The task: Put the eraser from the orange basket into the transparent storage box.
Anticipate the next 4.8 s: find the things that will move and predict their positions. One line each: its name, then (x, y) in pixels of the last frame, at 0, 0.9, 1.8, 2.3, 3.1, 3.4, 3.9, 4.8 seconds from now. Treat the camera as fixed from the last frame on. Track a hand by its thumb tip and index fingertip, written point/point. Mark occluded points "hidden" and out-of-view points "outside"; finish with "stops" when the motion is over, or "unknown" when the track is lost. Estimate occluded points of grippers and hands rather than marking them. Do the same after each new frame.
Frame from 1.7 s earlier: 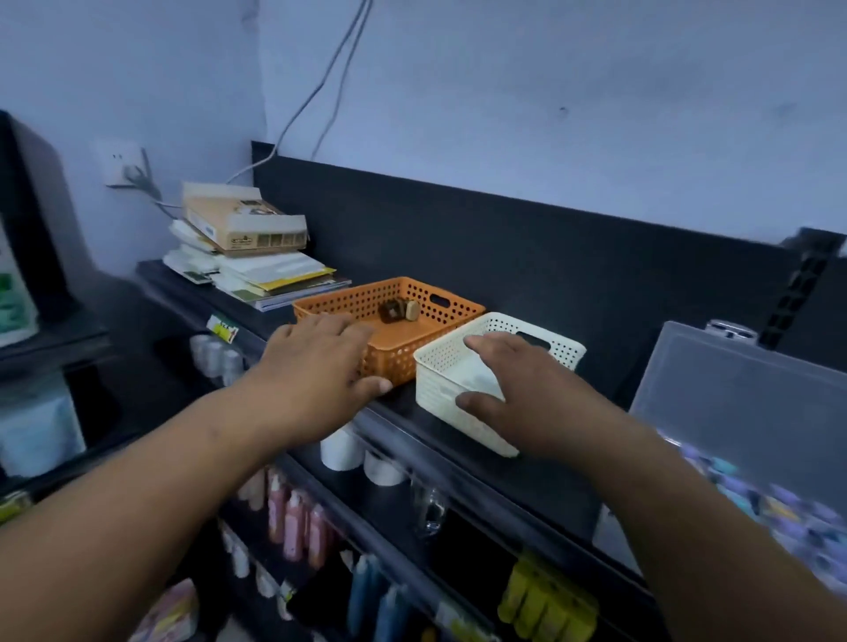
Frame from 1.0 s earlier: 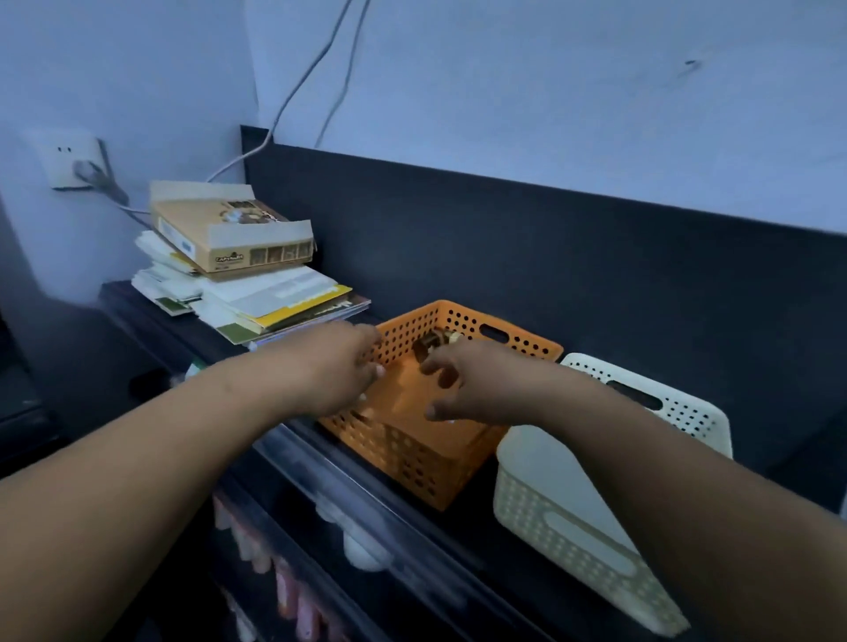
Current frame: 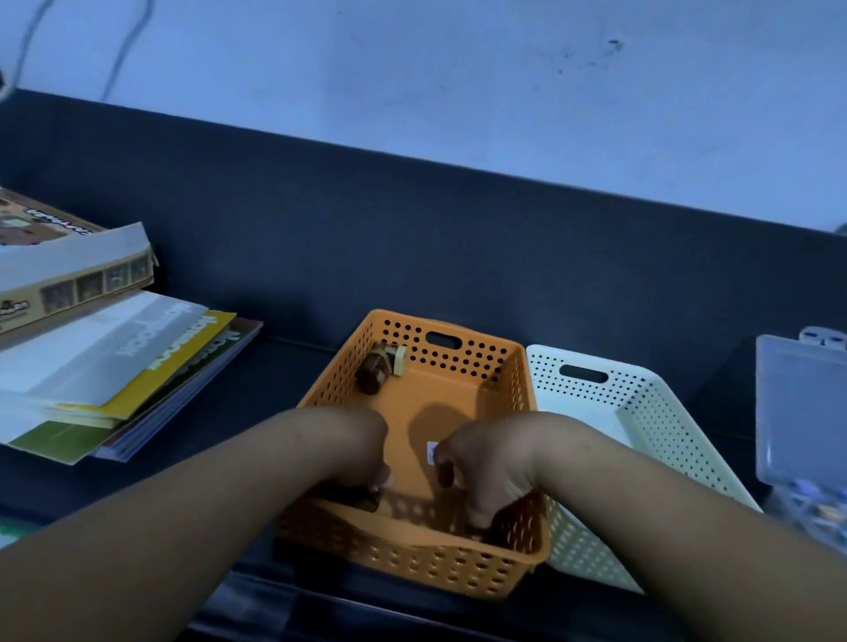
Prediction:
mint-green capped eraser: (357, 496) (621, 397) hidden outside outside outside outside hidden
tan capped eraser: (487, 529) (676, 418) hidden outside outside outside outside hidden
left hand: (395, 481)/(385, 463) (673, 445)/(661, 393) unknown
right hand: (464, 530)/(436, 480) (659, 454)/(658, 385) unknown

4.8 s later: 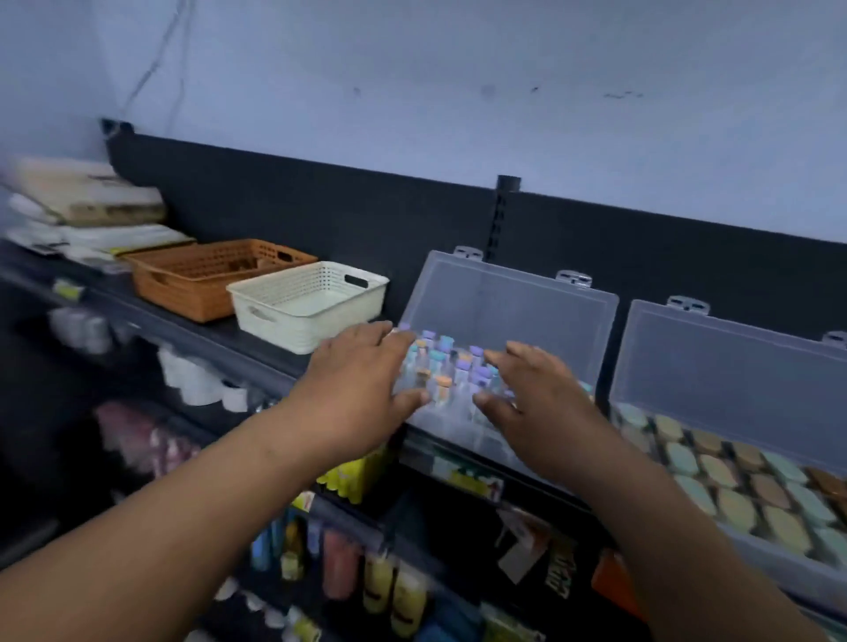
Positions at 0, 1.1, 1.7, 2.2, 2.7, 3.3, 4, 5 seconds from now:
dark brown capped eraser: (240, 266) (240, 266) (238, 262) (237, 258) (192, 217) (201, 203) (316, 285) outside
cream capped eraser: (259, 267) (259, 267) hidden hidden (251, 263) (235, 226) (358, 319) outside
left hand: (436, 381)/(423, 313) (195, 243)/(192, 212) (241, 255)/(247, 260) (239, 258)/(248, 253) (198, 232)/(201, 211) (206, 194)/(214, 192) (329, 286)/(340, 272) outside
right hand: (470, 385)/(481, 341) (238, 244)/(250, 223) (237, 244)/(251, 234) (238, 247)/(255, 235) (244, 260)/(255, 258) (238, 236)/(240, 225) (343, 336)/(378, 290) outside

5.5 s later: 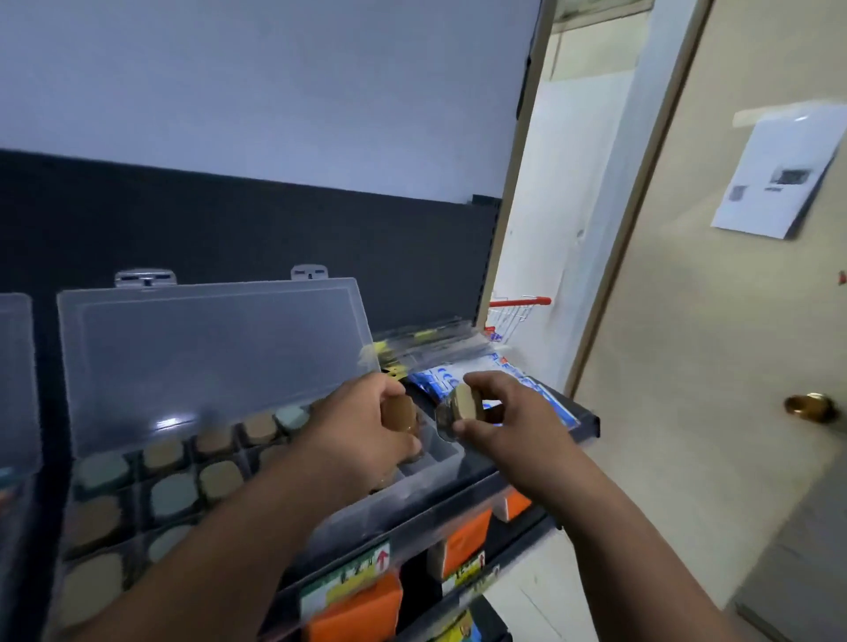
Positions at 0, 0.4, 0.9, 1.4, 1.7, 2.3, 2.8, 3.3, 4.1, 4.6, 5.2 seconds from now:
dark brown capped eraser: (398, 413) (418, 423) (410, 438) (426, 450) (420, 451) (412, 452) stops
cream capped eraser: (459, 408) (442, 422) (433, 432) (435, 441) (434, 439) hidden hidden (438, 439) stops
left hand: (421, 443)/(415, 395) (435, 441)/(418, 406) (428, 451)/(407, 419) (424, 440)/(426, 438) (417, 446)/(424, 433) (334, 430)/(333, 403) (317, 465)/(324, 455) (263, 511)/(283, 465) (206, 505)/(222, 471) (286, 489)/(261, 512) (215, 578)/(260, 526)
right hand: (453, 420)/(458, 372) (444, 439)/(428, 409) (431, 453)/(412, 416) (437, 438)/(423, 429) (435, 440)/(425, 435) (412, 427)/(394, 417) (398, 445)/(376, 441) (351, 495)/(310, 473) (278, 486)/(262, 475) (298, 475)/(309, 474) (320, 509)/(269, 505)

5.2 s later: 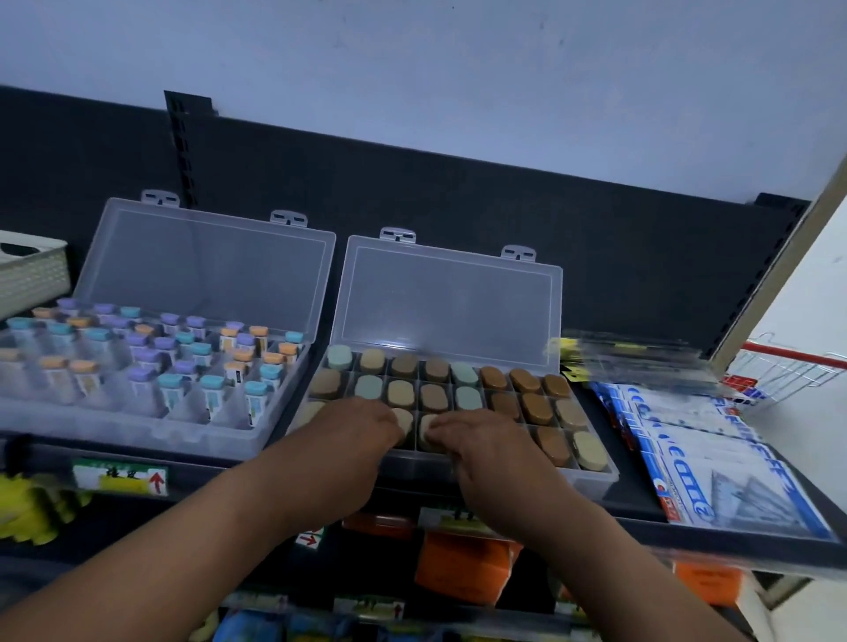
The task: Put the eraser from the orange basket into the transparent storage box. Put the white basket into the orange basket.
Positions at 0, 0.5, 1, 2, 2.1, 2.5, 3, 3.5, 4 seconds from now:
white perforated basket: (29, 269) (29, 269) (29, 269) (29, 269) (29, 269) outside outside outside outside
left hand: (370, 451)/(408, 436) (391, 435)/(385, 362) (163, 466)/(154, 369) outside outside outside outside outside outside
right hand: (451, 444)/(418, 422) (419, 427)/(413, 377) (218, 462)/(238, 391) outside outside outside outside outside outside

